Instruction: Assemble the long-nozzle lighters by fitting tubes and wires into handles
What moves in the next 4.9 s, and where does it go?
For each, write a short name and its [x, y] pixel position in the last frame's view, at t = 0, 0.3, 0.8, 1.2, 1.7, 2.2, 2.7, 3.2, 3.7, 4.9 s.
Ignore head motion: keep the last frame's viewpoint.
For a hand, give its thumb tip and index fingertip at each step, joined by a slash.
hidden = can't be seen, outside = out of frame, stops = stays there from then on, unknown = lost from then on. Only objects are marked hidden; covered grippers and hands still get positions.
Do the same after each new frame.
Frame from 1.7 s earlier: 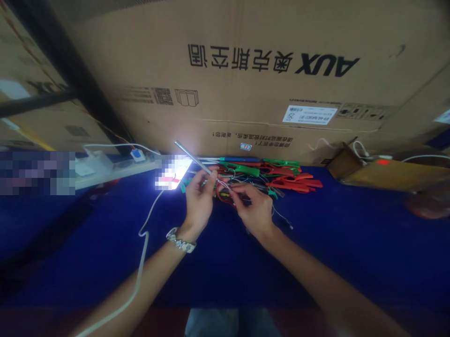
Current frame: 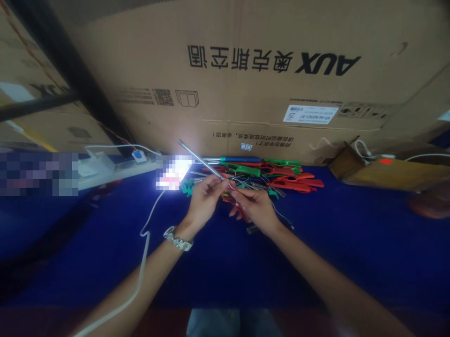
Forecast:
left hand: [231, 181]/[231, 178] [225, 176]/[221, 175] [221, 174]/[219, 172] [222, 175]/[221, 172] [230, 181]/[230, 176] [225, 175]/[227, 178] [225, 178]/[227, 180] [226, 181]/[228, 184] [227, 178]/[225, 182] [210, 195]/[212, 191]
right hand: [230, 191]/[223, 190] [231, 199]/[226, 197] [232, 197]/[233, 213] [232, 198]/[232, 214] [229, 188]/[227, 196] [230, 193]/[231, 210] [231, 195]/[232, 208] [230, 197]/[233, 211] [231, 197]/[233, 209] [232, 189]/[236, 204]

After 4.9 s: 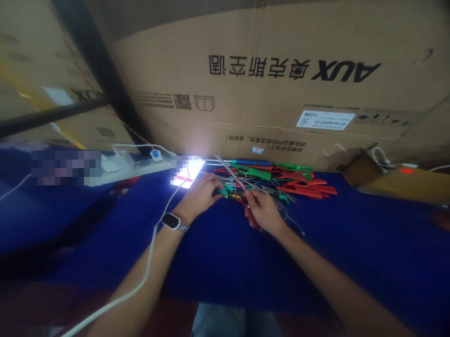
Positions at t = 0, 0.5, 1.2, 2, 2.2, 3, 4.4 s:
red long-nozzle lighter with metal tube and wires: [238, 182] [242, 180] [244, 180] [240, 178] [242, 179] [244, 178] [254, 177]
small green plastic lighter part: hidden [213, 186] [225, 185] hidden hidden [247, 186] [254, 184]
left hand: [221, 195]/[223, 191] [221, 188]/[220, 186] [238, 181]/[234, 186] [238, 178]/[237, 183] [240, 182]/[242, 178] [248, 185]/[243, 187] [255, 201]/[245, 185]
right hand: [243, 191]/[246, 206] [245, 188]/[247, 201] [248, 187]/[250, 201] [247, 188]/[248, 204] [247, 189]/[248, 204] [248, 186]/[248, 202] [254, 184]/[251, 193]

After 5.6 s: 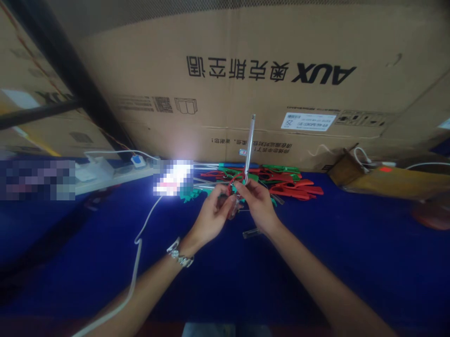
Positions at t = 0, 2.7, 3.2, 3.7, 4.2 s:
red long-nozzle lighter with metal tube and wires: [245, 181] [242, 181] [234, 194] [232, 201] [231, 202]
small green plastic lighter part: [235, 189] [226, 187] [226, 190] [228, 198] [227, 196]
left hand: [237, 196]/[233, 198] [227, 189]/[229, 197] [227, 188]/[224, 195] [226, 196]/[225, 205] [224, 200]/[225, 198]
right hand: [235, 183]/[236, 188] [226, 180]/[238, 182] [225, 183]/[231, 202] [229, 203]/[228, 202] [230, 200]/[227, 196]

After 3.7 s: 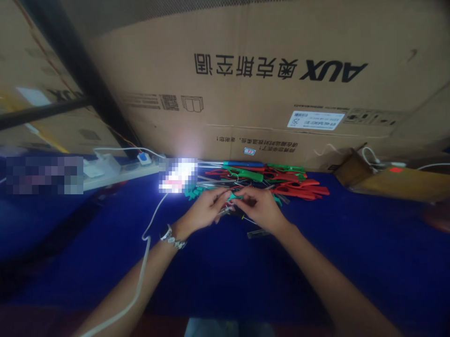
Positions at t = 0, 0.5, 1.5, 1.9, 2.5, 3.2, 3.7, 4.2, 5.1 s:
red long-nozzle lighter with metal tube and wires: [238, 199] [237, 200] [235, 197] [233, 198] [230, 198] [228, 200] [228, 196] [229, 194] [226, 187]
small green plastic lighter part: [233, 197] [233, 194] [234, 191] [232, 192] [228, 192] [230, 193] [228, 185] [230, 183] [230, 190]
left hand: [231, 195]/[231, 204] [229, 198]/[230, 196] [229, 196]/[229, 194] [229, 196]/[226, 197] [226, 200]/[225, 199] [228, 190]/[225, 198] [226, 182]/[225, 192] unknown
right hand: [234, 202]/[234, 201] [235, 198]/[232, 194] [237, 197]/[233, 192] [235, 198]/[230, 190] [233, 198]/[226, 190] [227, 197]/[222, 191] [230, 187]/[235, 187] [229, 189]/[228, 180] [234, 194]/[236, 181]

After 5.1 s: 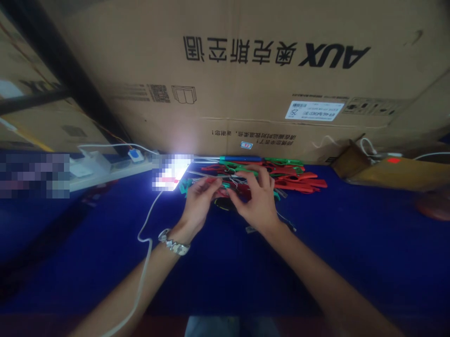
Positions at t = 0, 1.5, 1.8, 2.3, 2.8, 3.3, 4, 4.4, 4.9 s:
small green plastic lighter part: [226, 185] hidden hidden hidden [227, 184] [226, 183] [226, 178] [218, 177] [216, 178]
left hand: [224, 179]/[222, 181] [235, 188]/[230, 181] [230, 184]/[225, 180] [232, 185]/[228, 181] [229, 183]/[227, 184] [229, 185]/[227, 183] [226, 179]/[226, 184] [217, 172]/[218, 178] [217, 172]/[214, 182]
right hand: [231, 189]/[233, 176] [235, 189]/[235, 191] [230, 190]/[239, 180] [230, 189]/[234, 192] [233, 197]/[234, 197] [231, 193]/[235, 196] [226, 189]/[230, 194] [241, 185]/[240, 190] [242, 180]/[240, 178]

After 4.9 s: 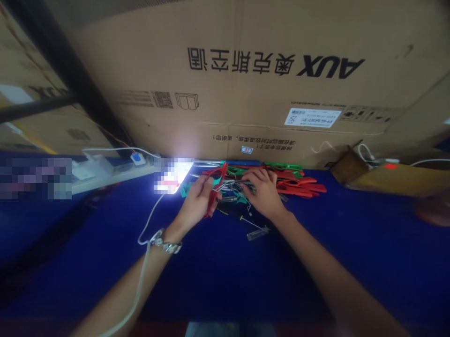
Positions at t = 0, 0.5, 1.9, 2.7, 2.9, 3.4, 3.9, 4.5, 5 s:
red long-nozzle lighter with metal tube and wires: [222, 184] [220, 183] [231, 191] [232, 194] [234, 193] [236, 183] [238, 181] [227, 188] [222, 189]
small green plastic lighter part: [217, 183] [211, 181] [218, 195] [218, 200] [218, 200] [221, 195] [229, 196] [228, 208] [235, 209]
left hand: [218, 176]/[214, 186] [211, 174]/[214, 172] [220, 191]/[222, 190] [221, 194]/[225, 192] [219, 194]/[223, 193] [223, 190]/[225, 189] [230, 189]/[228, 190] [223, 181]/[224, 181] [226, 185]/[225, 190]
right hand: [243, 184]/[240, 182] [248, 188]/[238, 185] [239, 183]/[235, 184] [239, 188]/[235, 189] [241, 187]/[236, 187] [241, 179]/[237, 167] [235, 172]/[236, 185] [224, 182]/[223, 193] [220, 191]/[225, 190]

